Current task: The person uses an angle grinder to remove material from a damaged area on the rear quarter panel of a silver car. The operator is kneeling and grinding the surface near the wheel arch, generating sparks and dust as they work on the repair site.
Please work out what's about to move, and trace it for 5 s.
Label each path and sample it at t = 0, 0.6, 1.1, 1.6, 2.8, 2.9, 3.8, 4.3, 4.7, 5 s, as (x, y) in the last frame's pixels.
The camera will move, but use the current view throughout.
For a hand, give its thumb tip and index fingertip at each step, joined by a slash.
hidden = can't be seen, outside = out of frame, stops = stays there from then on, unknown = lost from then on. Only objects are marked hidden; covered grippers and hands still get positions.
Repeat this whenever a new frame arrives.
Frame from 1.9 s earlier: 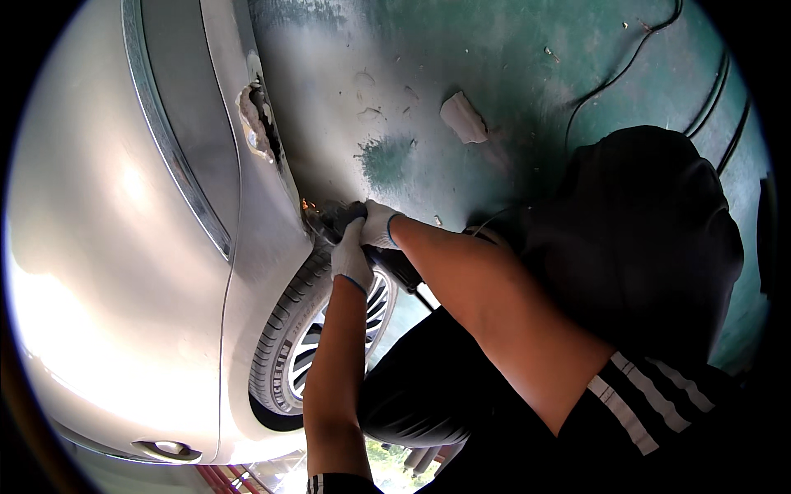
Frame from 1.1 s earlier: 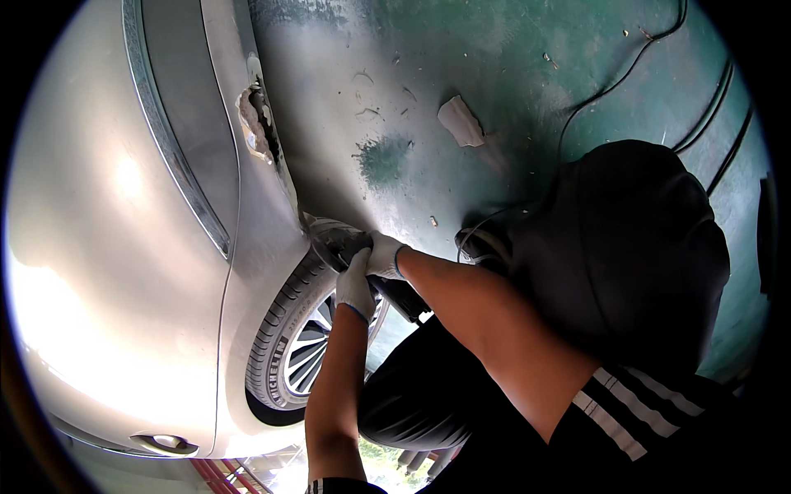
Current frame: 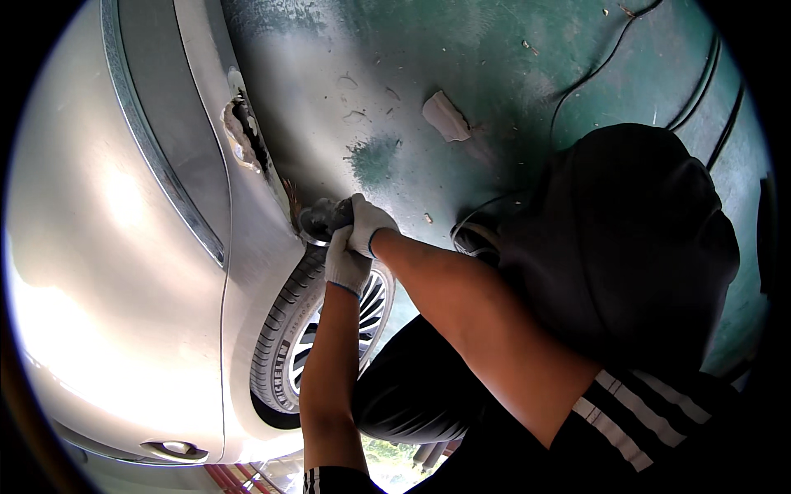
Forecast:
black corded angle grinder: (336, 217) (338, 221) (338, 222) (335, 225) (341, 253) (343, 256) (340, 246) (340, 233) (347, 256) (345, 258)
left hand: (346, 230)/(359, 219) (350, 230)/(362, 219) (348, 234)/(360, 226) (348, 233)/(360, 227) (353, 270)/(358, 267) (352, 271)/(358, 269) (347, 260)/(355, 258) (348, 252)/(357, 249) (360, 269)/(365, 264) (355, 274)/(362, 271)
right hand: (350, 237)/(361, 209) (356, 236)/(361, 211) (353, 242)/(363, 215) (346, 251)/(363, 214) (344, 277)/(366, 241) (345, 278)/(365, 244) (341, 269)/(363, 238) (342, 261)/(362, 234) (351, 279)/(373, 248) (349, 277)/(369, 248)

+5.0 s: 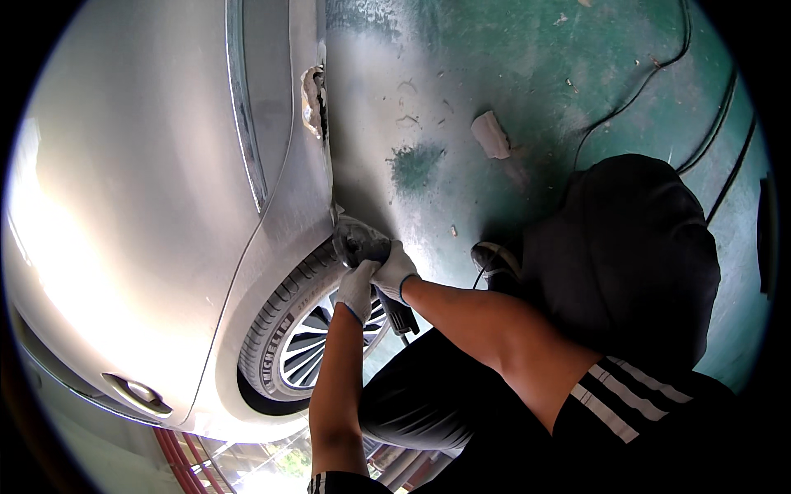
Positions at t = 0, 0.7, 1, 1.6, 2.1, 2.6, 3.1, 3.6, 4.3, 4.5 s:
black corded angle grinder: (367, 251) (366, 238) (370, 196) (360, 171) (363, 162) (364, 167) (364, 161) (365, 161) (365, 156) (364, 154)
left hand: (374, 267)/(380, 267) (375, 255)/(378, 252) (375, 207)/(382, 208) (377, 173)/(386, 165) (377, 166)/(388, 161) (380, 172)/(392, 165) (378, 171)/(392, 162) (377, 171)/(391, 161) (376, 165)/(391, 158) (375, 162)/(389, 154)
right hand: (367, 269)/(392, 247) (362, 257)/(388, 235) (366, 219)/(392, 201) (368, 188)/(390, 169) (373, 187)/(391, 162) (376, 188)/(392, 164) (383, 180)/(394, 159) (382, 180)/(395, 157) stops

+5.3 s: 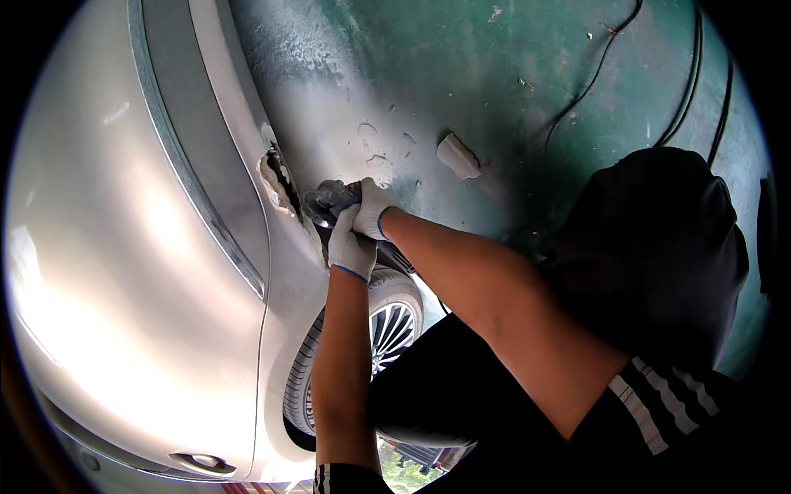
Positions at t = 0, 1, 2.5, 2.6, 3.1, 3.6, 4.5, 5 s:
black corded angle grinder: (339, 203) (352, 222) (346, 210) (347, 214) (348, 222) (348, 223) (342, 202) (338, 193)
left hand: (352, 208)/(365, 197) (363, 225)/(373, 216) (358, 214)/(371, 203) (359, 217)/(372, 205) (363, 224)/(373, 213) (361, 229)/(374, 217) (354, 208)/(363, 199) (348, 193)/(359, 186)
right hand: (356, 222)/(370, 194) (362, 241)/(377, 211) (362, 231)/(374, 198) (362, 233)/(375, 200) (365, 239)/(375, 206) (364, 245)/(377, 210) (350, 226)/(370, 194) (350, 211)/(365, 187)

